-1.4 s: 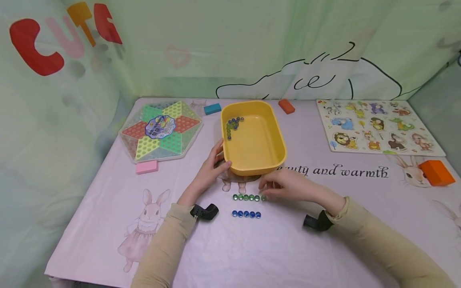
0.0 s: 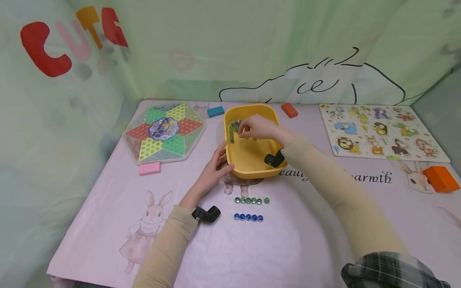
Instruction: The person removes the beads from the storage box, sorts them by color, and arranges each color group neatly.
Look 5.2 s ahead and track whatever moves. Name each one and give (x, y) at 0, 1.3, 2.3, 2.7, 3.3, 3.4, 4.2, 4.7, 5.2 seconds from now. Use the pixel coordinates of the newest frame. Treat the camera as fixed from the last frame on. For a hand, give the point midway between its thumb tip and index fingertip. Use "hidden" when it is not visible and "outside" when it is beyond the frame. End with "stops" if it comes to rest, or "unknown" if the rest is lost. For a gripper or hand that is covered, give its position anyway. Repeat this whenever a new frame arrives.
blue glass bead: hidden hidden (249, 155) (254, 172) (266, 204) (267, 209) (267, 218) stops
right hand: (249, 136) (248, 146) (260, 157) (266, 175) (277, 205) (278, 210) (277, 221) (277, 219) (267, 183)

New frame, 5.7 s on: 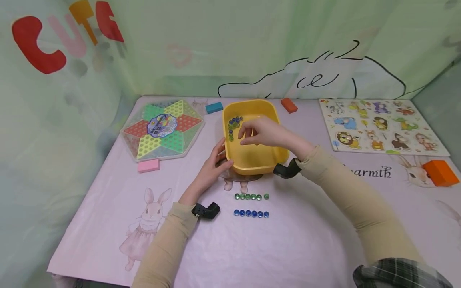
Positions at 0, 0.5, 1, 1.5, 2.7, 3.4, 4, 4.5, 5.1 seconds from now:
green glass bead: hidden hidden hidden hidden (244, 135) (264, 145) (273, 182) (272, 197) (272, 197)
right hand: (251, 142) (247, 133) (243, 139) (242, 140) (254, 135) (275, 146) (284, 184) (283, 199) (282, 195)

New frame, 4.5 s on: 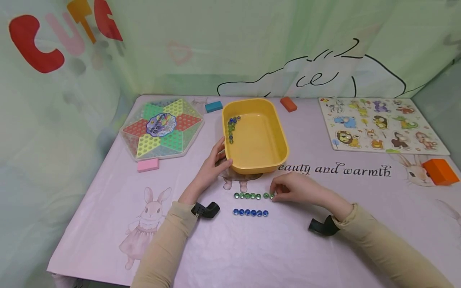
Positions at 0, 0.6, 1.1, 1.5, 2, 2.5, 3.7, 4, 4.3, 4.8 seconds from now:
right hand: (282, 198) (282, 195) (267, 171) (257, 149) (251, 138) (246, 140) (243, 151) (244, 150) (248, 145) (256, 145)

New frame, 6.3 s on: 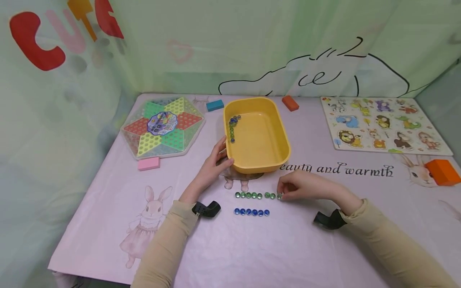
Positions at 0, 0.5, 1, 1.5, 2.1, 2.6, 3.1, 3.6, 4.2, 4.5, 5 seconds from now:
blue glass bead: (233, 141) (233, 141) (233, 141) (233, 141) (233, 141) (233, 141) (233, 141) (235, 146) (242, 145) (245, 144) (254, 155)
right hand: (291, 197) (289, 198) (281, 191) (264, 165) (248, 141) (244, 139) (244, 142) (246, 146) (254, 143) (256, 144) (265, 157)

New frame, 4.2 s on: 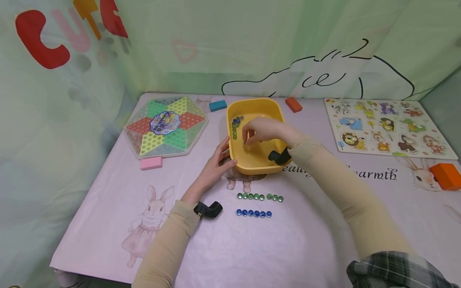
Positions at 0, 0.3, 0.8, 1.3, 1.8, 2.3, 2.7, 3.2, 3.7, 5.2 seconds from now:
blue glass bead: (245, 146) (248, 145) (257, 156) (270, 178) (277, 205) (275, 215) stops
right hand: (257, 144) (259, 145) (268, 158) (280, 180) (288, 207) (287, 217) (286, 214) (283, 182) (268, 157) (246, 137)

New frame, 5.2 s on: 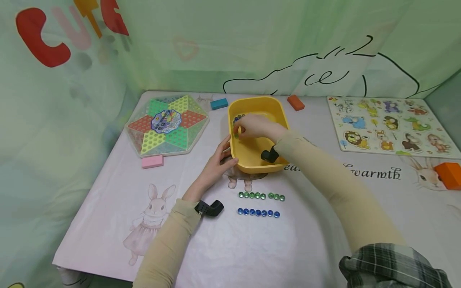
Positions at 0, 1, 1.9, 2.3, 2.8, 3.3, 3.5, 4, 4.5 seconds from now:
green glass bead: hidden (242, 140) (275, 164) (290, 191) (289, 198) stops
right hand: (247, 136) (255, 141) (285, 167) (299, 193) (298, 201) (296, 197) (292, 190) (268, 155) (252, 136)

